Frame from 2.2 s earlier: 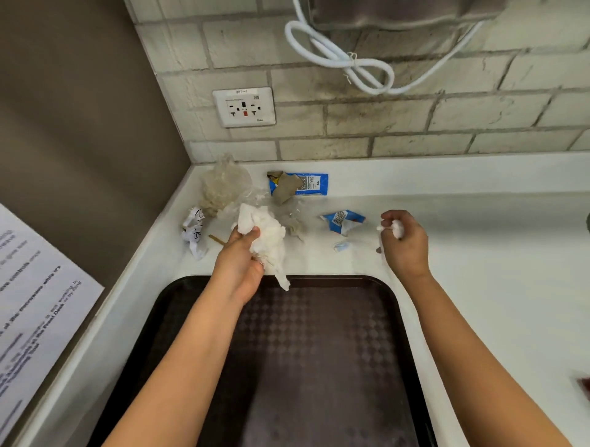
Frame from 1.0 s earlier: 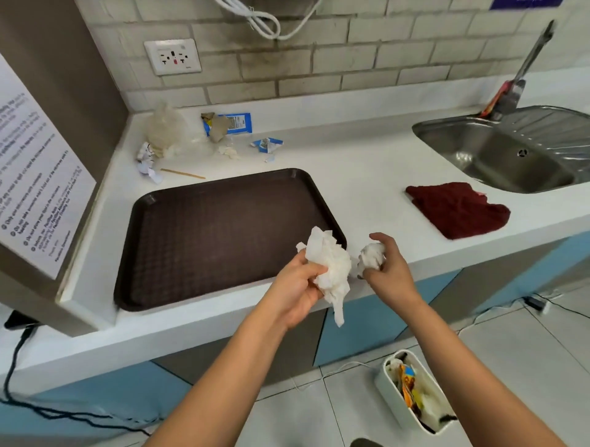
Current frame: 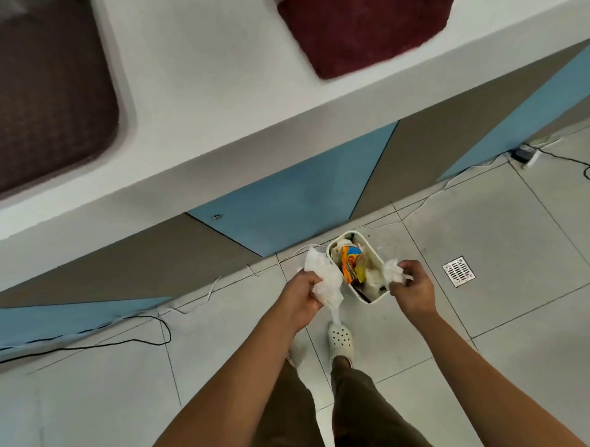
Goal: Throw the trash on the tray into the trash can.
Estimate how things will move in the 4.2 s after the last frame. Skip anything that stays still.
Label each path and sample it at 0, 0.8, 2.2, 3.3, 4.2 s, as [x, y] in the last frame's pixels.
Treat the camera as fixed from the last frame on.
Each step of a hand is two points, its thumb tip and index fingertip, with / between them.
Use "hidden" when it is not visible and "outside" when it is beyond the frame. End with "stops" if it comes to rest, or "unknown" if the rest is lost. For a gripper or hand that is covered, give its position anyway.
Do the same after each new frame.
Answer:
large crumpled white tissue: [325, 279] [350, 270] [366, 256] stops
small crumpled white tissue: [395, 273] [382, 287] hidden hidden hidden
left hand: [321, 283]/[326, 267] [354, 273]/[351, 264] [333, 265]/[338, 259] outside outside
right hand: [393, 288]/[397, 269] [380, 294]/[383, 289] [355, 275]/[351, 264] [20, 98]/outside outside

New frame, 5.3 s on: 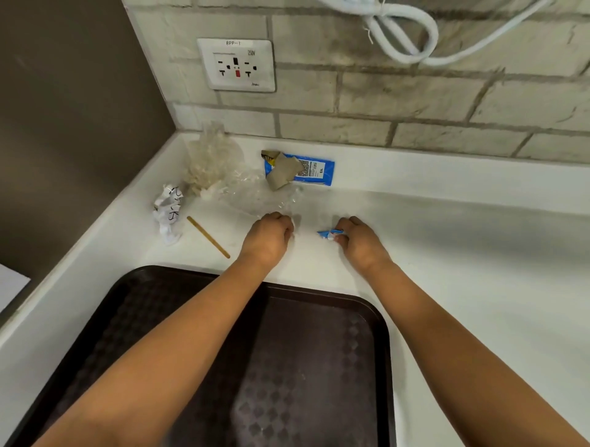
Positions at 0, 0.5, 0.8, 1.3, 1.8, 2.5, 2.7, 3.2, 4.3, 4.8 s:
small off-white paper scrap: [290, 224] [264, 249] [284, 350] outside outside outside outside outside hidden hidden
torn blue and white wrapper piece: [332, 234] [371, 263] [402, 343] outside outside outside outside outside outside outside
left hand: [285, 225]/[287, 224] [268, 255]/[266, 240] [291, 346]/[287, 330] outside outside outside outside outside outside outside
right hand: [337, 232]/[337, 228] [373, 271]/[378, 272] [405, 351]/[407, 354] outside outside outside outside outside outside outside

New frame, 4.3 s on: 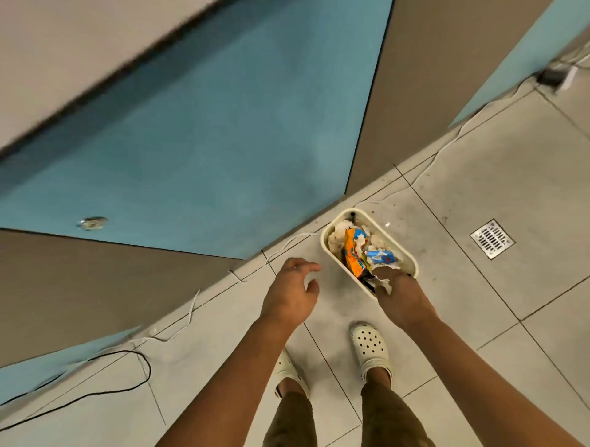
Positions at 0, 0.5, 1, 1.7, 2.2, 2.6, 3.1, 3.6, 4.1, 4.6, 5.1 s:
wooden stir stick: outside outside outside outside outside outside hidden hidden hidden hidden [91, 300]
clear plastic bag: outside outside outside outside outside outside outside hidden hidden hidden [314, 189]
left hand: [313, 278]/[321, 264] outside unknown
right hand: [379, 285]/[370, 269] [231, 324]/[165, 302] unknown

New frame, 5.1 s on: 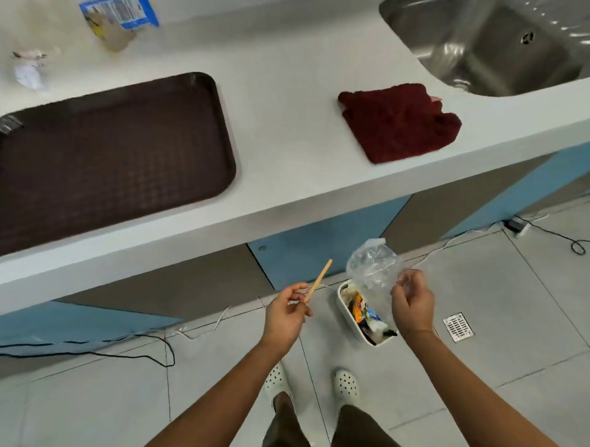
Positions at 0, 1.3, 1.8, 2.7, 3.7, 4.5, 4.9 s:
clear plastic bag: [375, 268] [375, 319] stops
left hand: [299, 306]/[309, 291] [346, 296]/[346, 298] [344, 310]/[343, 296] [329, 265]/[327, 253] [73, 151]/[69, 129] [53, 81]/[29, 55] [59, 82]/[42, 56]
right hand: [399, 287]/[397, 283] [364, 328]/[365, 322] [372, 327]/[371, 325] [351, 282]/[341, 273] [166, 149]/[150, 141] [135, 48]/[122, 41] [112, 47]/[96, 16]

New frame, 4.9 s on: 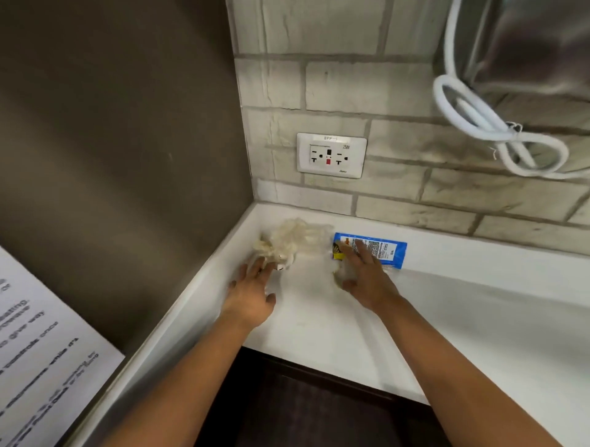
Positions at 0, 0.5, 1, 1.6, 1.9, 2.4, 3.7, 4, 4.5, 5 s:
crumpled white paper with black lettering: [277, 265] [266, 285] [305, 339] outside outside outside outside outside stops
brown and yellow wrapper scrap: [342, 264] [348, 280] [408, 348] outside hidden outside outside outside stops
left hand: [271, 292]/[271, 261] [247, 291]/[263, 287] [290, 362]/[307, 355] outside unknown
right hand: [340, 280]/[341, 245] [350, 284]/[348, 274] [406, 376]/[403, 360] outside unknown

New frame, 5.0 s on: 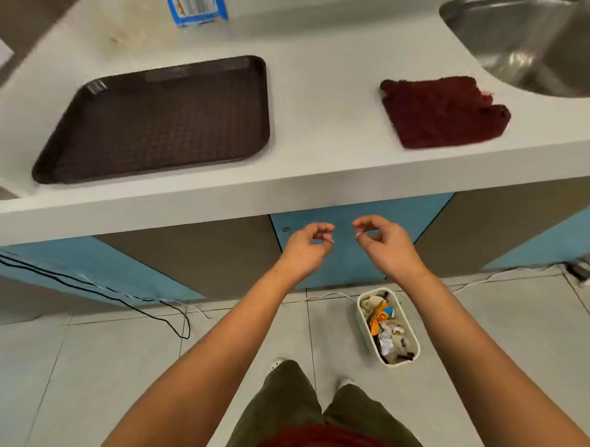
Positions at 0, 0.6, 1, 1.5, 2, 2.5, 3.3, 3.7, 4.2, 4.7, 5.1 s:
crumpled yellowish plastic bag: [134, 28] [134, 28] [134, 28] [134, 28] [134, 28] [137, 16] [135, 16] [143, 21] [193, 95] [305, 212] [351, 275]
blue sachet with printed label: [197, 8] [197, 8] [197, 8] [197, 8] [197, 8] [193, 2] [199, 10] [216, 25] [264, 104] [366, 236] [401, 312]
left hand: [325, 238]/[332, 226] [138, 108]/[140, 87] [86, 94]/[89, 76] [85, 58]/[87, 47] [124, 15]/outside [141, 34]/[133, 7] [139, 34]/[139, 32] [147, 44]/[153, 37] [197, 125]/[197, 108] [303, 232]/[303, 222] [348, 291]/[345, 285]
right hand: [355, 233]/[347, 224] [196, 114]/[177, 106] [163, 95]/[148, 89] [172, 50]/[159, 44] [191, 7]/outside [202, 22]/outside [211, 10]/outside [231, 31]/[221, 3] [284, 122]/[282, 95] [385, 249]/[383, 232] [418, 331]/[416, 314]

